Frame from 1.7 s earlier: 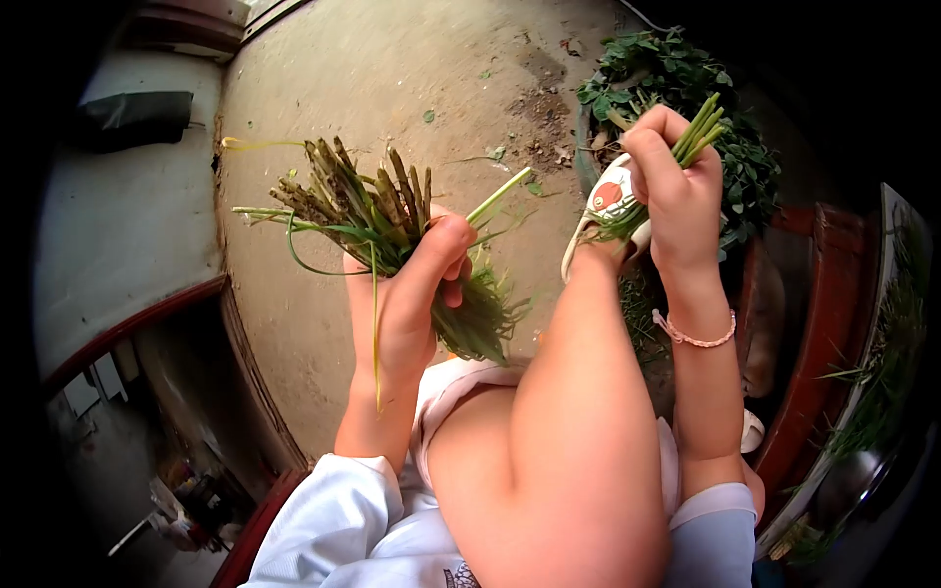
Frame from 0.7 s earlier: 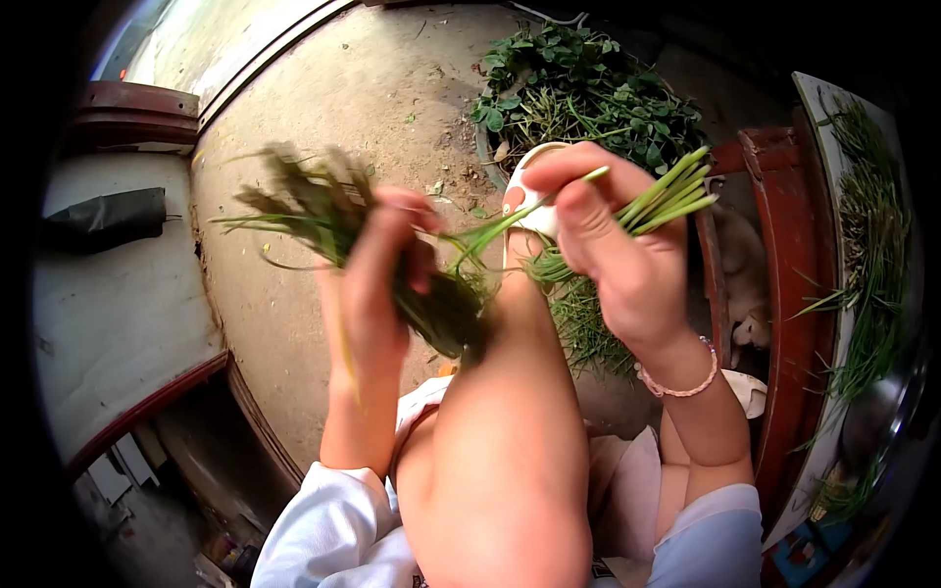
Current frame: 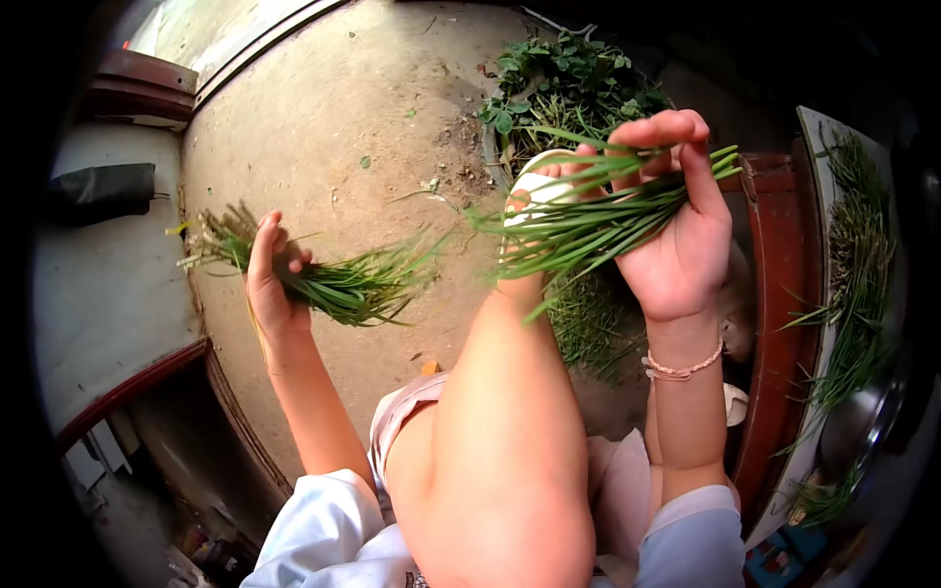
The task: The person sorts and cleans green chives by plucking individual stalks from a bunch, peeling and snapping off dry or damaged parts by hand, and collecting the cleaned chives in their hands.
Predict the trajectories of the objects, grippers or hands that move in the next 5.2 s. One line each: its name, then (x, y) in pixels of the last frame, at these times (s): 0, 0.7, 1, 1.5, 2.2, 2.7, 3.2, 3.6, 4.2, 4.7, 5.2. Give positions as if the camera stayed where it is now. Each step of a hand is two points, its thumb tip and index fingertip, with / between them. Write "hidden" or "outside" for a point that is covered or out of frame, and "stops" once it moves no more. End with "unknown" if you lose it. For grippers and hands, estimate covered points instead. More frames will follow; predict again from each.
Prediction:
bunch of chives with dirty brown root ends: (309, 273) (449, 238) (470, 230) (323, 279) (373, 251) (383, 259) (461, 251) (497, 246) (564, 154) (811, 432) (792, 425)
bunch of clean green chives: (617, 218) (588, 220) (601, 226) (643, 221) (642, 244) (672, 246) (603, 228) (650, 234) (799, 360) (808, 507) (814, 475)
left hand: (271, 223)/(278, 213) (529, 234)/(496, 171) (554, 238)/(526, 187) (319, 226)/(329, 222) (385, 205)/(409, 171) (368, 212)/(412, 165) (476, 242)/(540, 209) (536, 238)/(569, 200) (614, 126)/(611, 123) (807, 458)/(801, 450) (786, 466)/(793, 445)
right hand: (706, 141)/(708, 123) (560, 185)/(491, 152) (593, 197)/(488, 166) (755, 139)/(762, 118) (774, 144)/(764, 122) (814, 168)/(810, 166) (544, 206)/(528, 190) (584, 201)/(587, 194) (789, 326)/(782, 330) (799, 498)/(796, 494) (807, 462)/(804, 456)

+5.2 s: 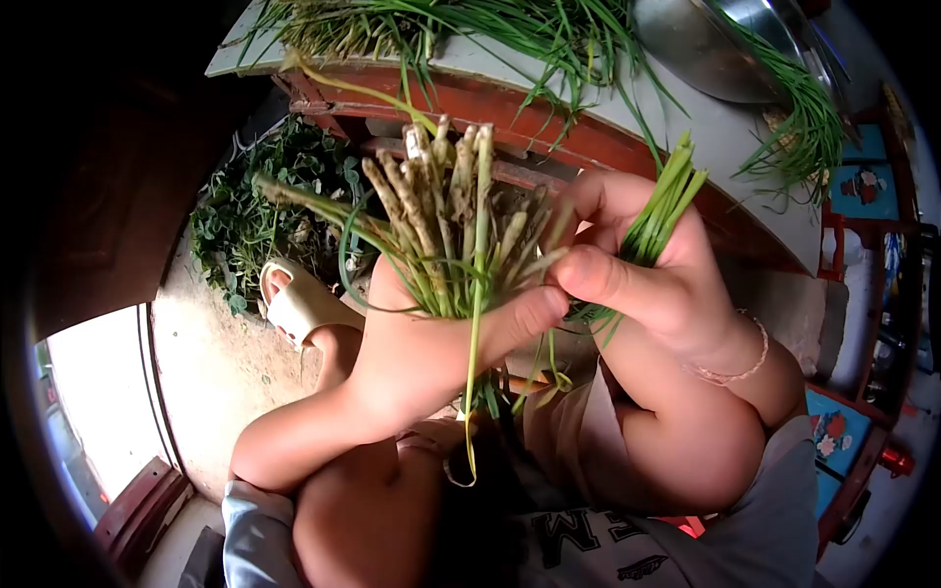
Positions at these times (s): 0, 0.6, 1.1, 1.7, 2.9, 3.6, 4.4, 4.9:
bunch of chives with dirty brown root ends: (456, 265) (363, 321) (348, 339) (335, 342) (347, 356) (321, 373) (315, 387) (302, 375)
bunch of clean green chives: (644, 238) (623, 264) (580, 300) (589, 275) (576, 300) (551, 349) (560, 326) (574, 294)
left hand: (558, 300)/(544, 247) (462, 342)/(447, 335) (461, 376)/(440, 341) (452, 380)/(426, 345) (447, 391)/(428, 310) (419, 401)/(414, 331) (387, 411)/(401, 422) (367, 384)/(382, 414)
right hand: (557, 268)/(557, 253) (562, 244)/(550, 251) (473, 339)/(479, 308) (516, 271)/(516, 275) (481, 270)/(467, 274) (457, 364)/(462, 333) (471, 266)/(465, 306) (486, 298)/(505, 328)

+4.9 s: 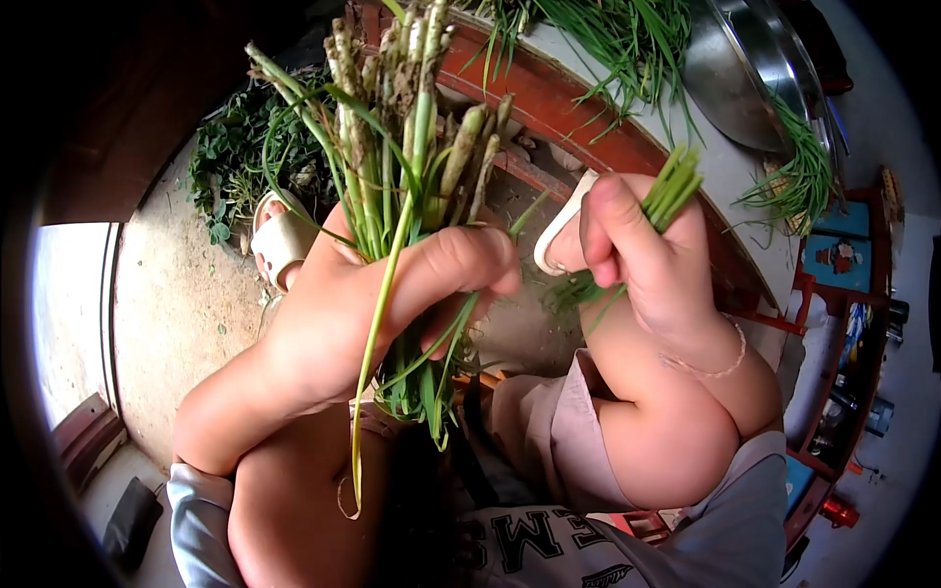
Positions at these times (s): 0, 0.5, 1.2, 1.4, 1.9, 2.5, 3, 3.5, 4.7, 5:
bunch of chives with dirty brown root ends: (404, 213) (422, 212) (409, 214) (392, 195) (405, 195) (271, 210) (357, 176) (428, 194) (381, 232) (351, 245)
bunch of clean green chives: (647, 218) (658, 223) (620, 223) (594, 251) (570, 272) (584, 194) (545, 192) (568, 180) (615, 168) (662, 193)
left hand: (501, 222)/(472, 282) (491, 231)/(499, 251) (519, 219)/(510, 255) (522, 193)/(501, 221) (541, 209)/(536, 185) (264, 99)/(307, 110) (458, 199)/(443, 161) (513, 211)/(499, 170) (421, 160)/(439, 130) (372, 141)/(364, 116)
right hand: (573, 208)/(577, 242) (581, 205)/(557, 187) (567, 197)/(582, 274) (537, 252)/(509, 250) (565, 180)/(496, 240) (651, 68)/(605, 87) (595, 67)/(520, 41) (589, 76)/(509, 59) (716, 65)/(725, 84) (769, 109)/(769, 115)

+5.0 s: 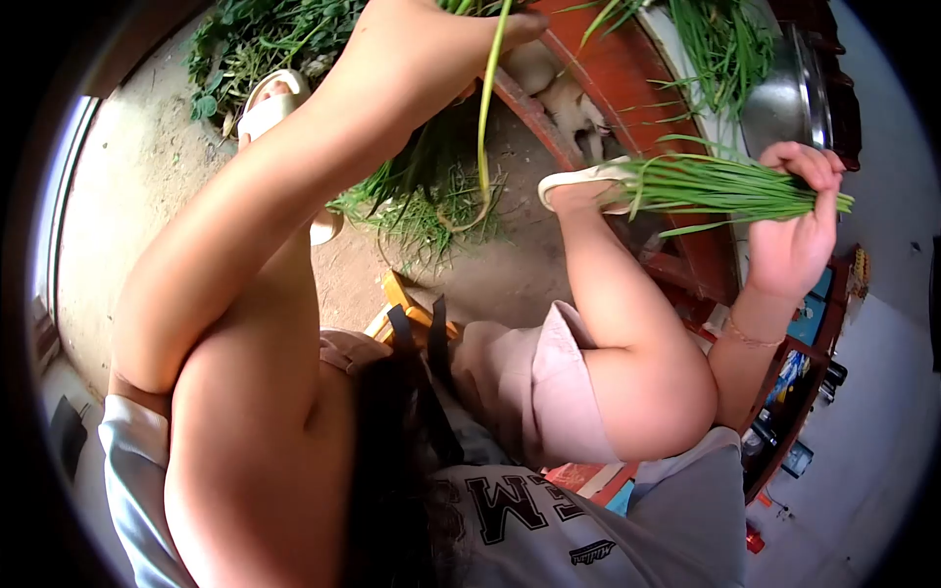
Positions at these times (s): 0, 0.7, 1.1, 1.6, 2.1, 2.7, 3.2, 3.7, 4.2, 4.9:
bunch of chives with dirty brown root ends: (441, 118) (595, 108) (594, 142) (573, 112) (477, 110) (519, 114) (483, 126) (483, 146) (507, 154) (597, 135)
bunch of clean green chives: (735, 191) (712, 202) (727, 195) (715, 198) (750, 236) (762, 247) (739, 304) (738, 326) (731, 275) (757, 171)
left hand: (546, 19)/outside (651, 179)/(637, 144) (615, 190)/(621, 167) (608, 145)/(608, 142) (548, 81)/(522, 94) (596, 132)/(589, 122) (557, 120)/(559, 129) (556, 115)/(566, 120) (555, 114)/(574, 112) (657, 171)/(669, 160)
right hand: (837, 170)/(840, 175) (814, 154)/(815, 151) (816, 154)/(820, 146) (804, 155)/(810, 153) (878, 229)/(884, 242) (882, 239)/(893, 253) (893, 282)/(887, 299) (893, 315)/(886, 321) (874, 239)/(862, 272) (710, 135)/(699, 130)

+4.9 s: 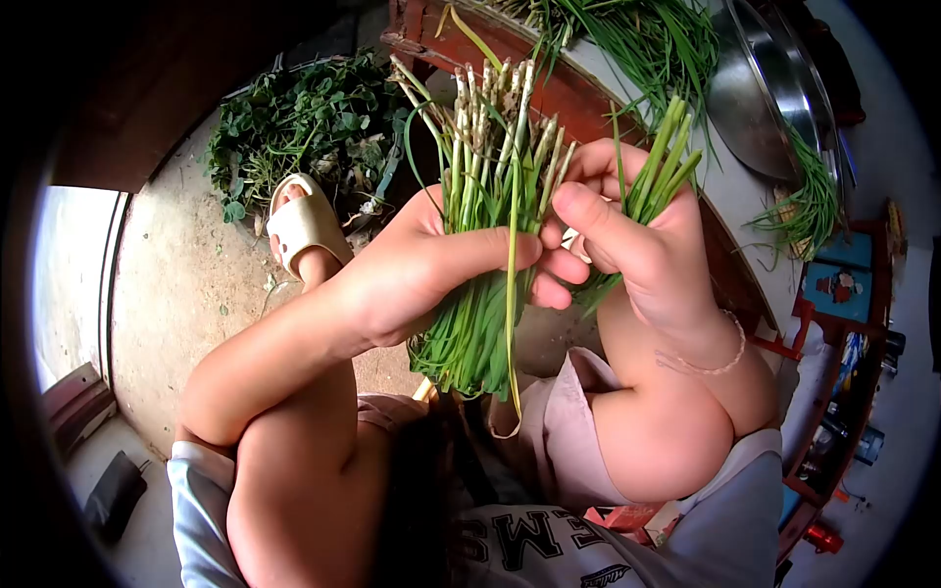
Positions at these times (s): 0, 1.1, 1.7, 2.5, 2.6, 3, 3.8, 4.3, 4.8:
bunch of chives with dirty brown root ends: (482, 228) (344, 148) (442, 196) (425, 191) (426, 189) (439, 196) (401, 190) (394, 191) (411, 207)
bunch of clean green chives: (640, 206) (680, 215) (643, 214) (642, 232) (643, 234) (628, 225) (677, 196) (641, 196) (628, 209)
left hand: (536, 243)/(568, 220) (423, 101)/(412, 115) (536, 254)/(527, 229) (523, 226)/(520, 202) (512, 221)/(509, 207) (536, 212)/(514, 213) (477, 204)/(482, 199) (476, 190)/(477, 206) (531, 229)/(509, 206)
right hand: (571, 194)/(566, 191) (696, 167)/(671, 152) (571, 238)/(559, 205) (534, 246)/(544, 211) (536, 236)/(551, 205) (555, 229)/(558, 215) (648, 145)/(648, 153) (602, 154)/(577, 178) (534, 210)/(536, 220)

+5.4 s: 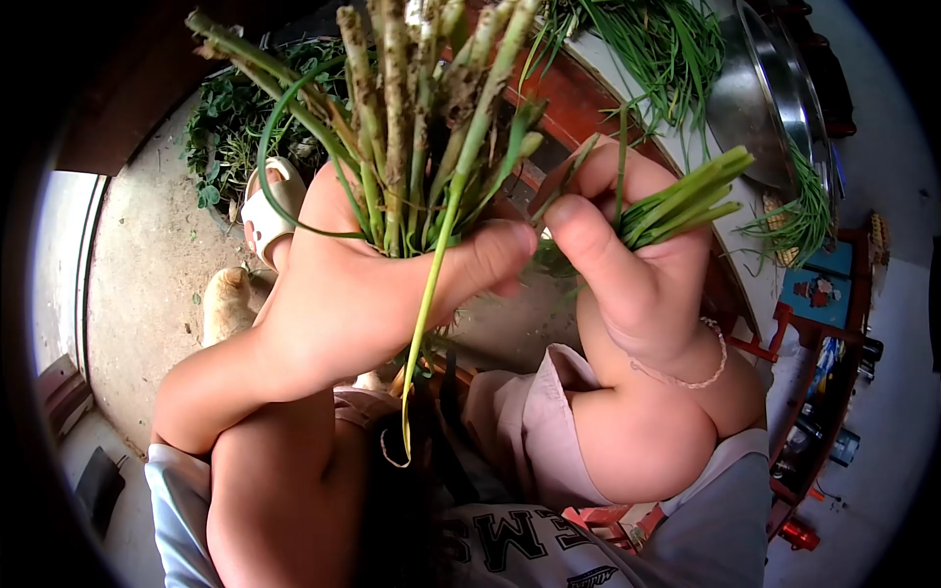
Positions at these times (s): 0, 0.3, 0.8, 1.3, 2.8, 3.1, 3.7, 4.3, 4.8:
bunch of chives with dirty brown root ends: (409, 198) (402, 201) (400, 194) (411, 192) (424, 197) (413, 183) (459, 199) (307, 221) (407, 190)
bunch of clean green chives: (647, 220) (672, 200) (666, 196) (665, 212) (674, 199) (676, 188) (639, 185) (794, 301) (731, 310)
left hand: (539, 223)/(510, 225) (523, 216)/(505, 223) (495, 206)/(491, 218) (504, 221)/(498, 226) (521, 195)/(529, 224) (514, 181)/(515, 207) (516, 192)/(518, 193) (351, 65)/(371, 75) (479, 133)/(504, 131)
right hand: (556, 214)/(562, 217) (598, 168)/(596, 178) (605, 157)/(617, 186) (582, 183)/(565, 166) (683, 105)/(657, 100) (650, 132)/(600, 117) (709, 116)/(703, 153) (894, 258)/(882, 291) (872, 217)/(843, 228)

